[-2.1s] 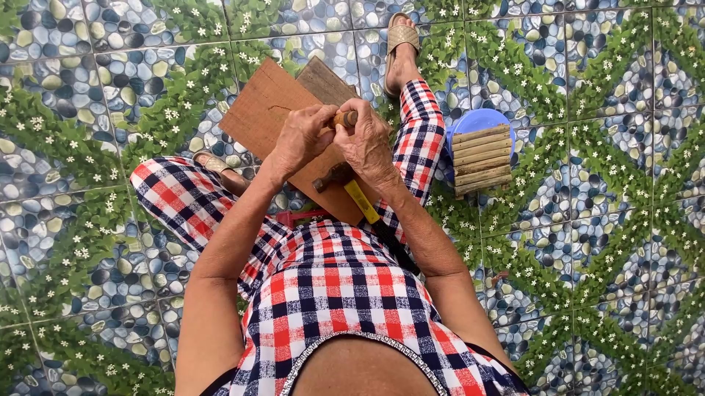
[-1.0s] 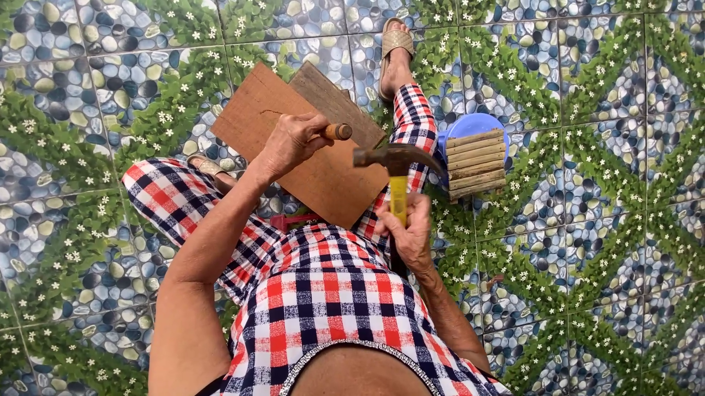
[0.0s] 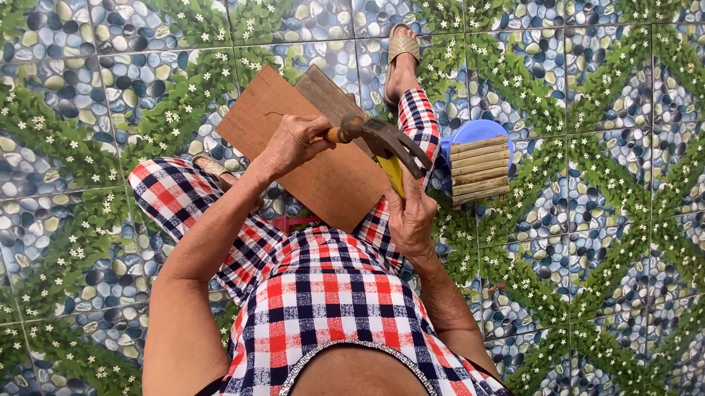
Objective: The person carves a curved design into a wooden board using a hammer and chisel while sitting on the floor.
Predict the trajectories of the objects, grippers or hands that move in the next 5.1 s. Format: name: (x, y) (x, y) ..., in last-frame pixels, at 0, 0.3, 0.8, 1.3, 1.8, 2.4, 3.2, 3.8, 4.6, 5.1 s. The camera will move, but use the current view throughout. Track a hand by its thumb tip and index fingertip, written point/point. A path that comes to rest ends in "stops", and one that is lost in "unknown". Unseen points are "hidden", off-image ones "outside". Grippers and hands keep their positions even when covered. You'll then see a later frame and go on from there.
claw hammer with yellow and black handle: (391, 166) (393, 169) (387, 171) (385, 175) (384, 169) (380, 167) (388, 182) (387, 182) (386, 179) (360, 171)
wooden-handled chisel: (329, 134) (329, 135) (326, 136) (319, 130) (322, 131) (319, 129) (247, 123) (294, 129) (297, 129) (306, 128)
left hand: (338, 144)/(325, 140) (336, 144)/(324, 140) (337, 146)/(325, 140) (329, 138)/(324, 133) (329, 138)/(324, 135) (327, 136)/(321, 133) (266, 118)/(258, 112) (310, 135)/(303, 139) (311, 133)/(305, 133) (315, 129)/(310, 132)
right hand: (390, 192)/(401, 170) (390, 193)/(403, 170) (388, 195)/(397, 174) (381, 194)/(389, 178) (387, 192)/(393, 174) (382, 189)/(389, 168) (386, 199)/(397, 178) (386, 200)/(397, 180) (385, 198)/(396, 179) (362, 188)/(365, 173)

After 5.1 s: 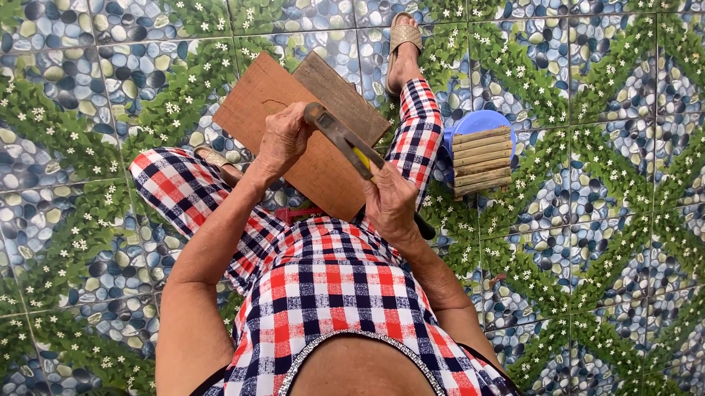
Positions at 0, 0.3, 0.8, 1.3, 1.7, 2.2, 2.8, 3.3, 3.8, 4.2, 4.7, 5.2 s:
claw hammer with yellow and black handle: (362, 158) (389, 165) (371, 154) (376, 160) (376, 160) (377, 161) (375, 159) (363, 151) (365, 150) (370, 156) (368, 154) (372, 148)
wooden-handled chisel: (307, 117) (312, 118) (310, 119) (287, 108) (295, 110) (298, 112) (299, 112) (301, 114) (300, 115) (301, 118) (297, 110) (310, 119)
left hand: (317, 118)/(312, 121) (320, 124)/(314, 124) (321, 120)/(312, 124) (301, 111)/(292, 113) (306, 115)/(297, 120) (309, 117)/(298, 123) (311, 118)/(301, 122) (314, 117)/(307, 119) (314, 117)/(306, 121) (312, 117)/(305, 120) (309, 116)/(301, 117) (316, 123)/(311, 124)
right hand: (364, 176)/(367, 161) (381, 185)/(397, 170) (370, 176)/(374, 155) (373, 174)/(380, 154) (374, 177)/(380, 162) (375, 176)/(382, 163) (374, 176)/(379, 161) (366, 166)/(367, 159) (365, 171)/(368, 151) (370, 174)/(372, 159) (367, 169)/(374, 145) (376, 165)/(376, 148)

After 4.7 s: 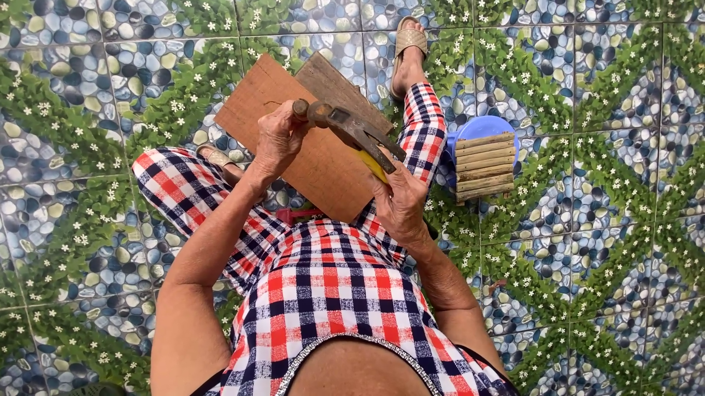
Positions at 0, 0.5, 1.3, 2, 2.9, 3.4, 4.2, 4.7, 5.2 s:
claw hammer with yellow and black handle: (370, 157) (374, 152) (384, 171) (384, 168) (383, 168) (381, 167) (382, 163) stops
wooden-handled chisel: (300, 112) (313, 122) (263, 111) (276, 131) (283, 129) (294, 120) (290, 116) (289, 115) (294, 114)
left hand: (311, 118)/(304, 120) (319, 126)/(313, 126) (285, 113)/(275, 111) (294, 131)/(288, 134) (300, 128)/(292, 134) (308, 125)/(299, 130) (304, 118)/(294, 124) stops
right hand: (369, 173)/(376, 149) (378, 169)/(379, 152) (381, 187)/(387, 173) (382, 181)/(389, 169) (386, 185)/(389, 172) (381, 179)/(386, 166) stops

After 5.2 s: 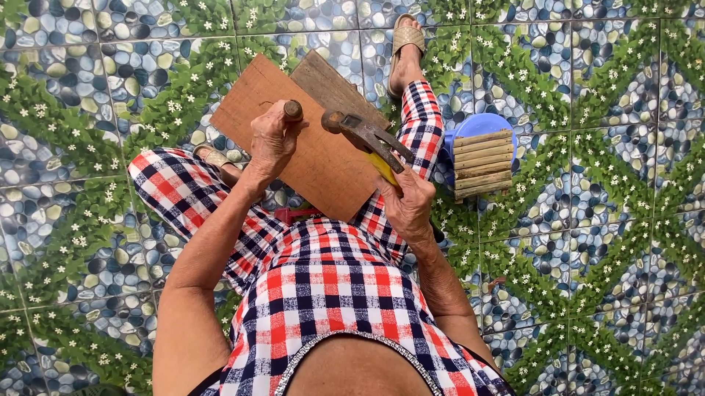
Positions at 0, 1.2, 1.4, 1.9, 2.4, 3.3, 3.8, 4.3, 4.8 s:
claw hammer with yellow and black handle: (378, 161) (346, 142) (341, 151) (377, 149) (379, 149) (369, 144) (363, 135) (357, 138) (377, 143)
wooden-handled chisel: (293, 112) (290, 116) (286, 123) (264, 104) (254, 113) (290, 107) (288, 108) (276, 114) (257, 137)
left hand: (305, 117)/(295, 124) (305, 118)/(297, 126) (294, 124)/(295, 132) (283, 107)/(276, 105) (274, 111)/(265, 103) (301, 113)/(291, 119) (302, 115)/(291, 121) (293, 116)/(286, 122) (274, 133)/(263, 123)
right hand: (379, 177)/(384, 166) (357, 160)/(355, 139) (353, 170)/(350, 145) (383, 171)/(385, 151) (384, 171)/(389, 153) (374, 164)/(373, 144) (371, 156)/(371, 132) (368, 159)/(366, 139) (384, 165)/(387, 144)

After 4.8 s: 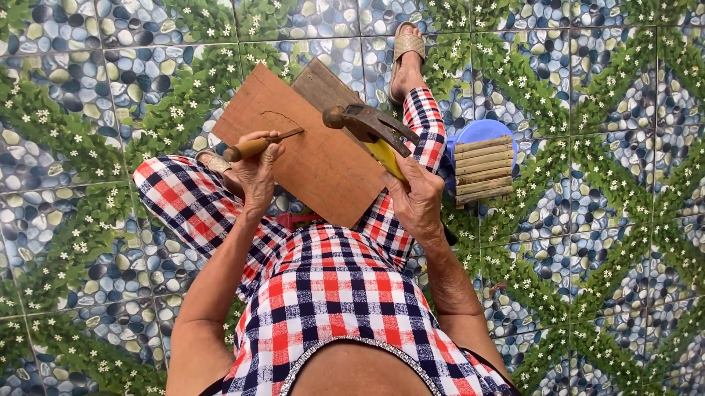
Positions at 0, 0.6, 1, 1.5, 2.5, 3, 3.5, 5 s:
claw hammer with yellow and black handle: (380, 150) (385, 148) (383, 147) (380, 148) (343, 153) (369, 149) (375, 148) (346, 152)
wooden-handled chisel: (260, 144) (271, 141) (273, 141) (280, 139) (290, 132) (269, 157) (273, 141) (289, 132)
left hand: (277, 140)/(266, 130) (287, 138)/(280, 132) (290, 138)/(284, 134) (295, 138)/(289, 140) (298, 128)/(303, 131) (286, 150)/(279, 144) (290, 136)/(283, 133) (300, 131)/(300, 133)
right hand: (387, 172)/(390, 151) (389, 170)/(394, 147) (388, 171)/(393, 151) (386, 170)/(389, 149) (359, 167)/(348, 141) (375, 170)/(376, 142) (382, 172)/(384, 146) (355, 170)/(351, 142)

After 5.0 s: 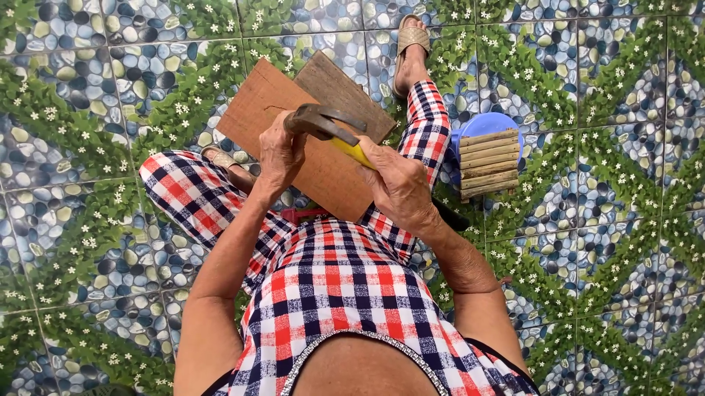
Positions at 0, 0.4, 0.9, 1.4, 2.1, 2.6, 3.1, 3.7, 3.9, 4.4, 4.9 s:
claw hammer with yellow and black handle: (349, 145) (370, 146) (386, 141) (384, 143) (379, 146) (349, 157) (356, 149) (373, 149) (362, 155) (391, 157) (383, 158)
wooden-handled chisel: (292, 126) (282, 157) (276, 135) (283, 135) (292, 131) (297, 125) (302, 123) (308, 122) (307, 122) (276, 146) (275, 150)
left hand: (304, 125)/(303, 127) (296, 149)/(290, 139) (295, 130)/(287, 130) (299, 132)/(291, 137) (310, 131)/(301, 134) (304, 124)/(303, 128) (312, 128)/(309, 125) (319, 126)/(310, 126) (313, 127)/(309, 124) (295, 142)/(291, 142) (293, 140)/(287, 135)
right hand: (358, 163)/(354, 135) (379, 168)/(376, 146) (392, 164)/(396, 139) (391, 166)/(394, 141) (384, 167)/(386, 145) (360, 166)/(357, 154) (368, 168)/(365, 152) (382, 171)/(378, 154) (373, 171)/(369, 153) (392, 181)/(397, 157) (384, 181)/(390, 158)

